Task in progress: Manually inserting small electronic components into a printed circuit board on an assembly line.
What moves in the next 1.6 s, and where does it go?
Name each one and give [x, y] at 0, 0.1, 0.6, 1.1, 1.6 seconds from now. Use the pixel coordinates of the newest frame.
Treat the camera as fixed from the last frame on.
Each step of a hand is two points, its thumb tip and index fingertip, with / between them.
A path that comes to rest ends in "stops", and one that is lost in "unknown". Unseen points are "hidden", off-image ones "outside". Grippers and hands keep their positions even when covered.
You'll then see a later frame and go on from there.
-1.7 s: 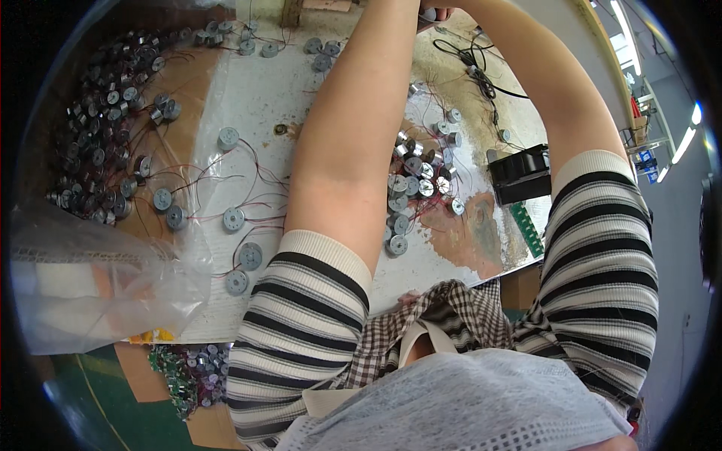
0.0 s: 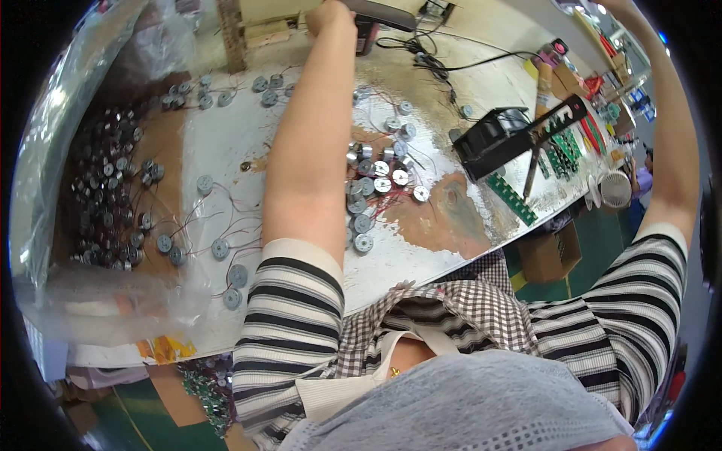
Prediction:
white spool of solder wire: hidden [624, 53] [629, 217] [627, 215] [618, 227]
left hand: outside/[323, 4] [357, 2]/outside outside/[349, 10] [305, 13]/[287, 4] [282, 9]/[292, 12]
right hand: outside [642, 63]/[648, 63] [638, 219]/[643, 219] [635, 222]/[634, 220] [625, 232]/[626, 233]

